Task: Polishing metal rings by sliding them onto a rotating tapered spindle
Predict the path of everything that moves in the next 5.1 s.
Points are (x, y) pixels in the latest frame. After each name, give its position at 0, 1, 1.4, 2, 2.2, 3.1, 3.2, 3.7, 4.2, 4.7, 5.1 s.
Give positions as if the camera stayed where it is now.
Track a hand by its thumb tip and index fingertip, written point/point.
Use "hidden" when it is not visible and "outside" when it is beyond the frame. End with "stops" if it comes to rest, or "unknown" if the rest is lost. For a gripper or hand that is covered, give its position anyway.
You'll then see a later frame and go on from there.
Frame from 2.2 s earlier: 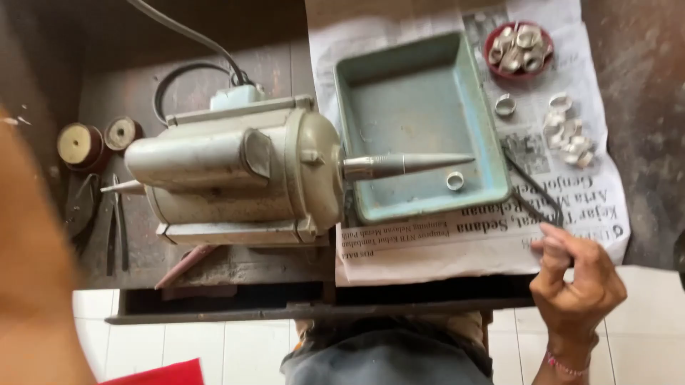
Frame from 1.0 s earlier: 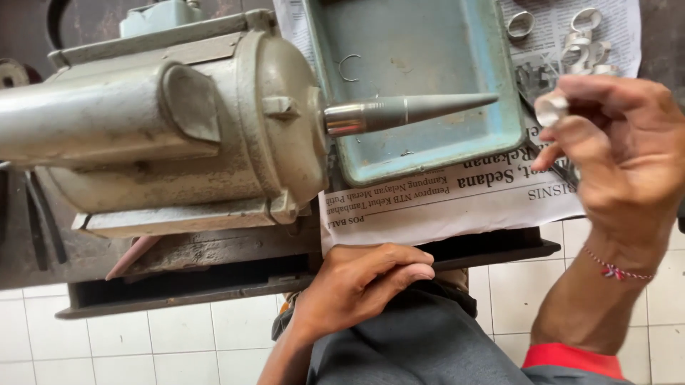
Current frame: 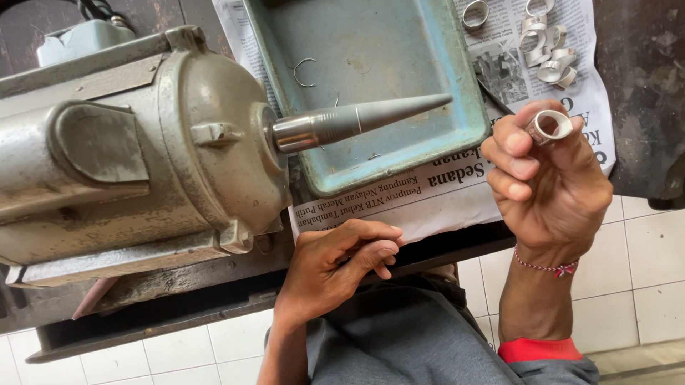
silver ring: (550, 126) (498, 124) (446, 101) (356, 108) (350, 110) (331, 126) (332, 127) (328, 127) (302, 139) (287, 146) (295, 152)
left hand: (390, 248)/(398, 239) (391, 246)/(398, 235) (388, 244)/(396, 234) (386, 244)/(397, 234) (386, 244)/(397, 233) (386, 246)/(396, 235) (386, 246)/(396, 235) (386, 237)/(396, 225) (401, 182)/(399, 135) (407, 143)/(423, 128) (408, 144)/(409, 104)
right hand: (572, 126)/(536, 112) (523, 145)/(518, 111) (480, 112)/(507, 86) (426, 112)/(451, 82) (425, 114)/(450, 83) (420, 116)/(435, 87) (420, 117)/(435, 88) (418, 118)/(434, 89) (417, 120)/(429, 88) (416, 115)/(427, 91) (419, 113)/(424, 91)

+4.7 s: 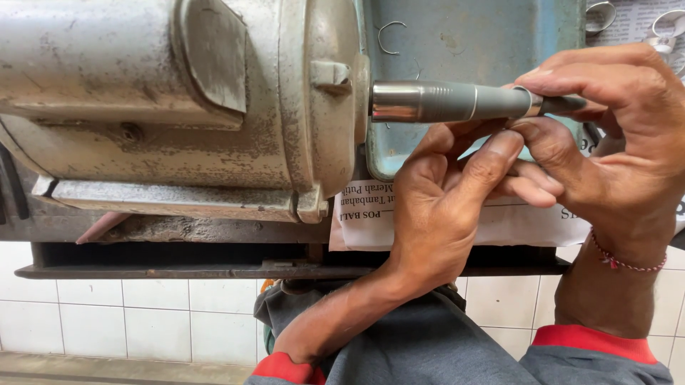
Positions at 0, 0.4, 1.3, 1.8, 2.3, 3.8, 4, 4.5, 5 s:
silver ring: (530, 103) (532, 105) (536, 103) (534, 102) (531, 102) (628, 103) (628, 151) (631, 143) (614, 138)
left hand: (512, 139)/(526, 127) (513, 140)/(515, 95) (517, 138)/(529, 105) (514, 136)/(526, 107) (510, 138)/(521, 110) (552, 162)/(565, 134) (579, 177)/(597, 155) (597, 177)/(592, 147) (586, 171)/(583, 142)
right hand: (523, 110)/(548, 85) (527, 108)/(544, 84) (532, 109)/(554, 80) (530, 107)/(553, 84) (529, 107)/(542, 84) (610, 107)/(641, 89) (626, 157)/(652, 127) (618, 154)/(653, 127) (607, 154)/(638, 118)

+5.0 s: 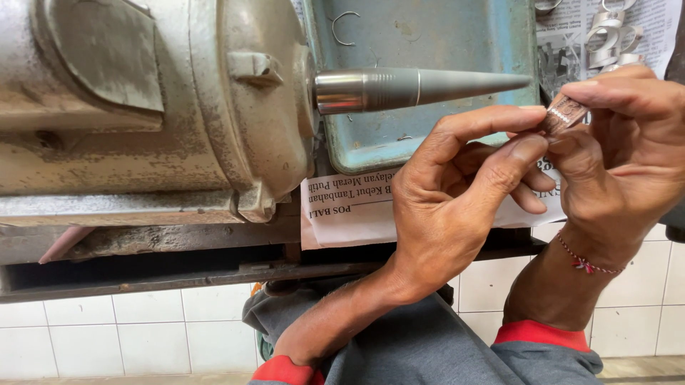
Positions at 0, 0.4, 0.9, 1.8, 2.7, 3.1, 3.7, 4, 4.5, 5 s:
silver ring: (563, 114) (561, 126) (562, 128) (537, 96) (496, 82) (494, 82) (491, 83) stops
left hand: (534, 149)/(530, 120) (524, 151)/(534, 132) (528, 151)/(538, 133) (510, 122)/(510, 103) (478, 112)/(487, 86) (476, 112)/(485, 90) (473, 114)/(476, 74) (473, 113)/(473, 68) (467, 113)/(474, 83) (464, 113)/(472, 78)
right hand: (561, 131)/(588, 93) (580, 145)/(590, 109) (577, 136)/(578, 109) (541, 106)/(572, 75) (502, 88)/(511, 62) (502, 86)/(512, 61) (497, 90)/(510, 63) (499, 87)/(515, 59) (494, 90)/(513, 57) (492, 90)/(510, 58)

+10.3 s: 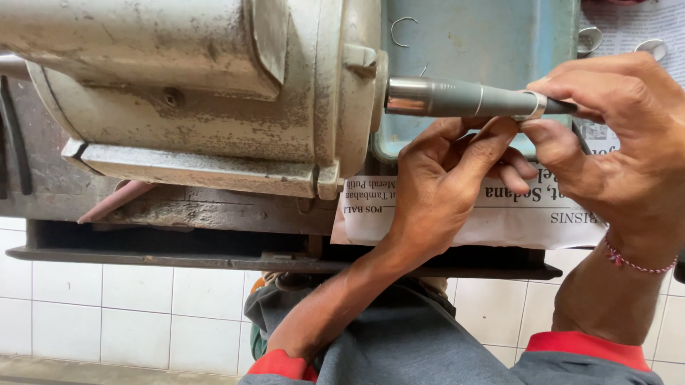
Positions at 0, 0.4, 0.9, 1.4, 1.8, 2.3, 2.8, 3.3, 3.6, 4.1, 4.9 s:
silver ring: (534, 105) (534, 104) (531, 106) (531, 103) (621, 97) (664, 178) (647, 166) (604, 181) (601, 159) (577, 147) (570, 160)
left hand: (511, 125)/(530, 109) (512, 124)/(532, 110) (510, 127)/(529, 117) (512, 124)/(529, 132) (516, 141)/(534, 127) (543, 175)/(563, 161) (540, 174)/(555, 161) (589, 207)/(593, 172) (576, 188)/(602, 165) (545, 179)/(588, 159) (556, 181)/(557, 146)
right hand: (533, 114)/(548, 85) (534, 117)/(548, 88) (534, 108)/(544, 88) (533, 104)/(541, 87) (623, 109)/(618, 98) (655, 179)/(613, 179) (654, 167)/(603, 169) (602, 189)/(590, 154) (586, 166)/(581, 136) (563, 154)/(557, 128) (571, 176)/(575, 133)

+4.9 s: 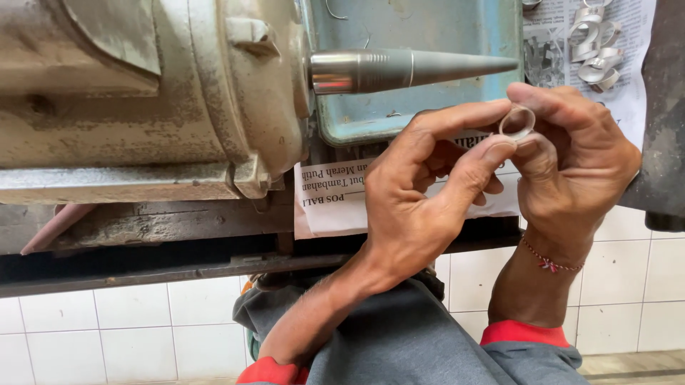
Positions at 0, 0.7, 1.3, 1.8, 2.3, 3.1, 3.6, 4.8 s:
silver ring: (517, 123) (510, 112) (518, 65) (486, 66) (477, 66) (473, 68) stops
left hand: (500, 148)/(498, 110) (489, 130)/(503, 104) (473, 112)/(491, 93) (466, 107)/(481, 91) (458, 103)/(476, 88) (457, 104)/(474, 93) stops
right hand: (521, 140)/(524, 93) (516, 126)/(535, 92) (522, 78)/(548, 48) (493, 71)/(501, 44) (483, 72)/(491, 43) (480, 74)/(482, 46) (482, 75)/(481, 47) (476, 71)/(475, 48)

